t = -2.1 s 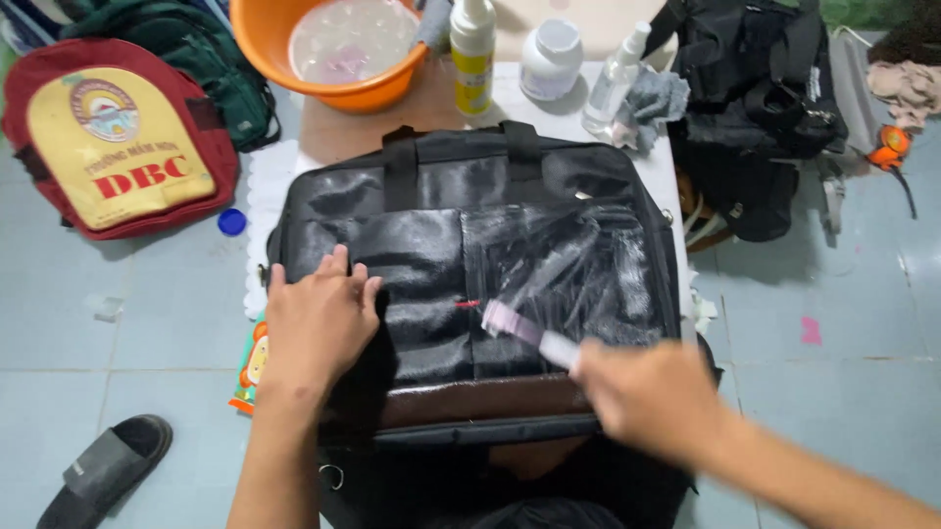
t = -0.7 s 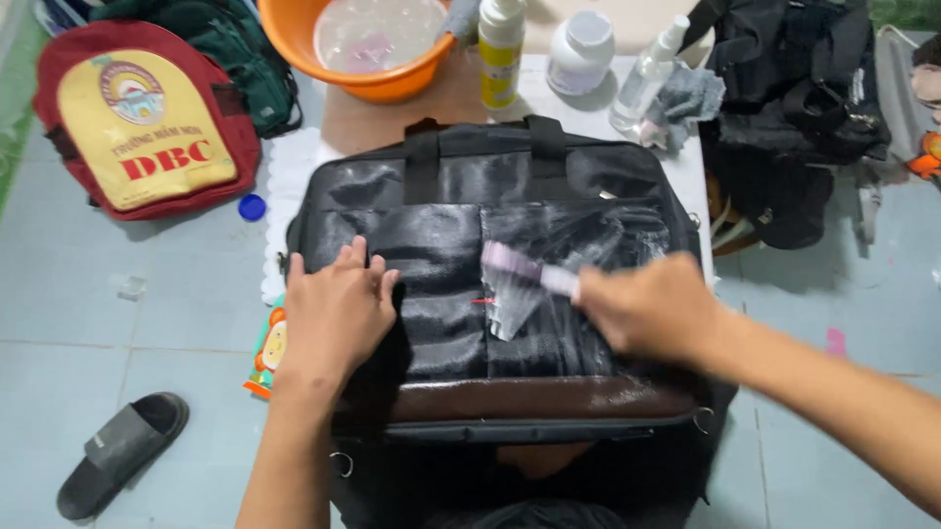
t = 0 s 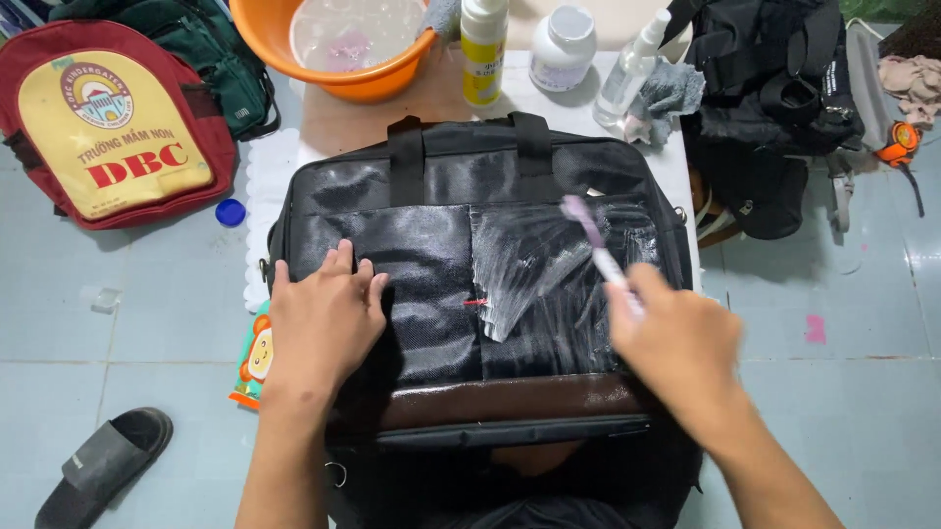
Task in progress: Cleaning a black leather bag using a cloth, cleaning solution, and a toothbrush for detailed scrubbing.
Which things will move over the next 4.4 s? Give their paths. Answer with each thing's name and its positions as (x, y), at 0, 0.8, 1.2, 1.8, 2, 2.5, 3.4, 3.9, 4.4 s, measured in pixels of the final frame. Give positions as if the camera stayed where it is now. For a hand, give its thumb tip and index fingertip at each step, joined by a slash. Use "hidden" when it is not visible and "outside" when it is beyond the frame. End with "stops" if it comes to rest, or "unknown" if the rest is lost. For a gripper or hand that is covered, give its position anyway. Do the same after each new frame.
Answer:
purple and white toothbrush: (607, 264) (653, 272) (669, 251) (625, 247) (614, 245) (588, 252) (652, 261) (646, 273) (616, 292)
right hand: (620, 291)/(640, 294) (664, 305)/(682, 315) (692, 250)/(709, 294) (610, 261)/(663, 277) (600, 265)/(650, 277) (578, 272)/(621, 279) (641, 269)/(698, 295) (641, 289)/(697, 312) (616, 304)/(664, 321)

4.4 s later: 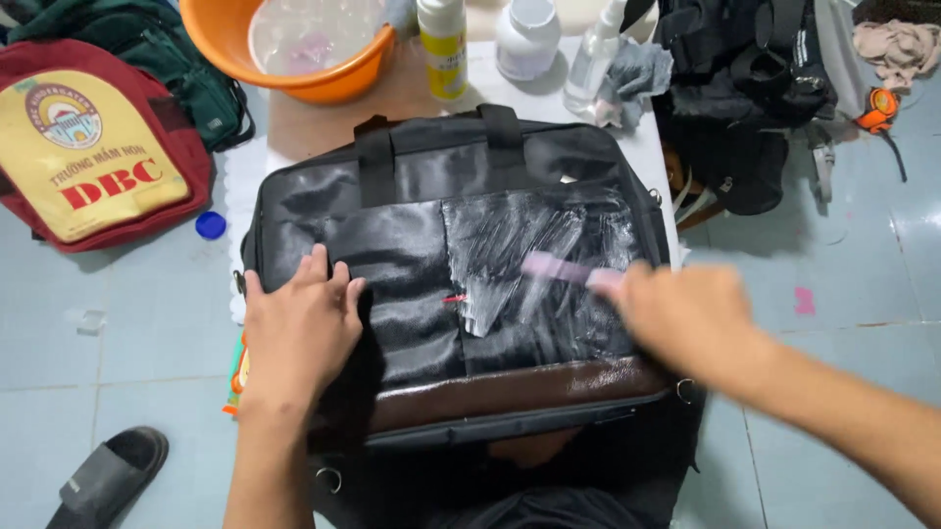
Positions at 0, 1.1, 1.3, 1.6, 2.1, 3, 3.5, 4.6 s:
purple and white toothbrush: (603, 279) (535, 252) (547, 315) (531, 275) (656, 335) (586, 329) (542, 334) (527, 291)
right hand: (603, 291)/(653, 305) (540, 257)/(579, 246) (550, 317)/(586, 298) (542, 288)/(581, 273) (659, 339)/(718, 324) (582, 322)/(631, 322) (545, 326)/(564, 314) (527, 283)/(558, 279)

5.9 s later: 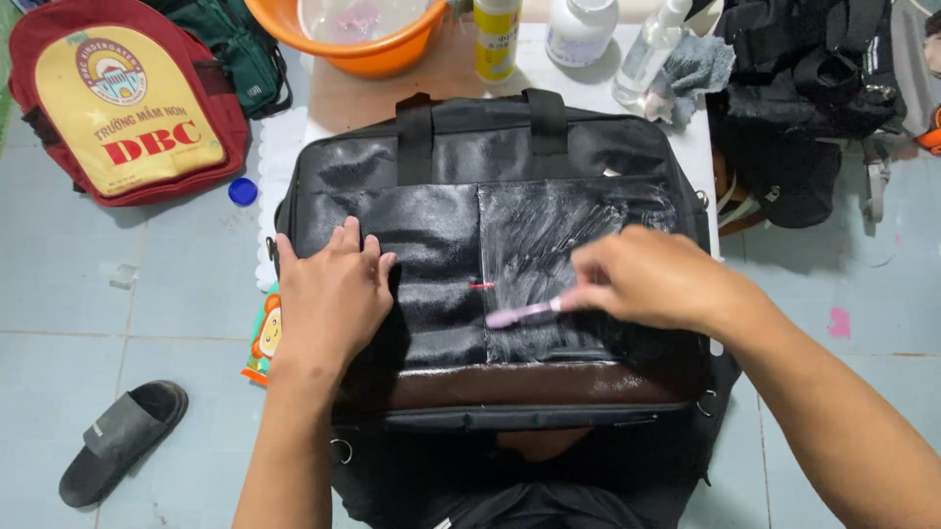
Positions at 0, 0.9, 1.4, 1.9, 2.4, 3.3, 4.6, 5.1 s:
purple and white toothbrush: (560, 304) (634, 273) (662, 303) (683, 262) (688, 264) (659, 285) (657, 267) (655, 253)
right hand: (562, 290)/(597, 288) (640, 283)/(676, 294) (673, 303)/(719, 303) (677, 284)/(729, 296) (680, 278)/(730, 296) (664, 291)/(720, 296) (660, 271)/(723, 279) (653, 256)/(712, 263)

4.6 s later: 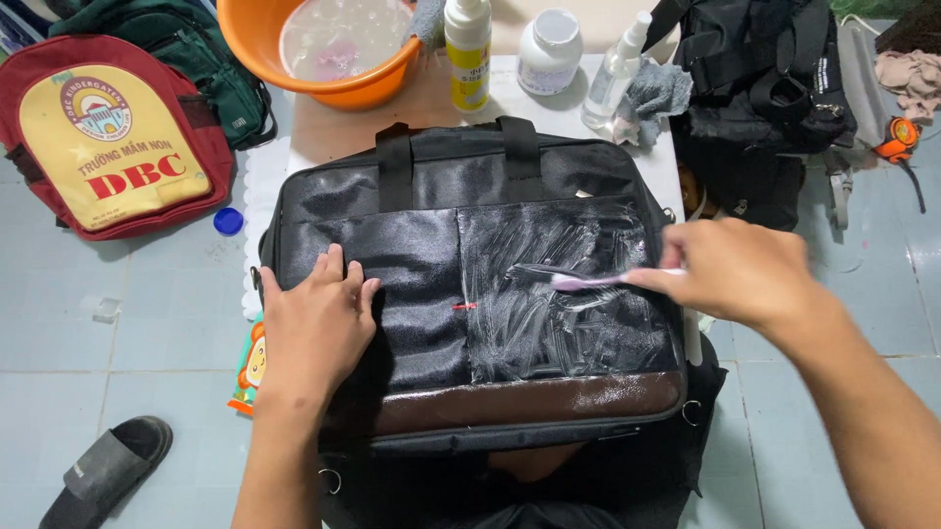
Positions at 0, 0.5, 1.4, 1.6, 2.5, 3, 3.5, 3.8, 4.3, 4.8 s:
purple and white toothbrush: (629, 278) (627, 264) (681, 276) (577, 271) (572, 280) (638, 283) (546, 283) (587, 285) (582, 291) (697, 308)
right hand: (631, 282)/(691, 287) (624, 267)/(681, 272) (692, 284)/(743, 301) (581, 272)/(630, 275) (572, 279)/(622, 276) (636, 284)/(697, 292) (547, 285)/(594, 276) (589, 285)/(637, 271) (580, 295)/(635, 293) (694, 313)/(775, 334)

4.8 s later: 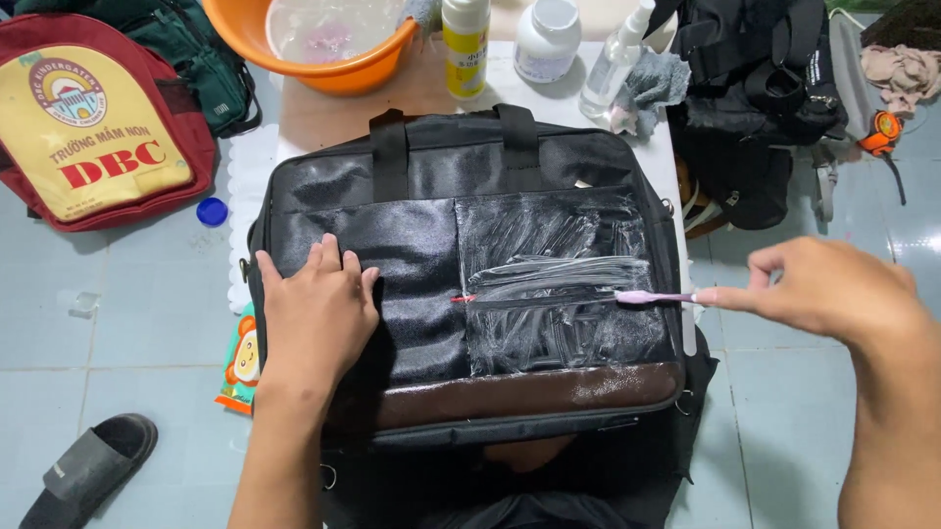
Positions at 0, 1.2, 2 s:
purple and white toothbrush: (695, 297) (630, 292) (668, 280)
right hand: (692, 302)/(772, 321) (646, 324)/(663, 306) (694, 291)/(699, 286)

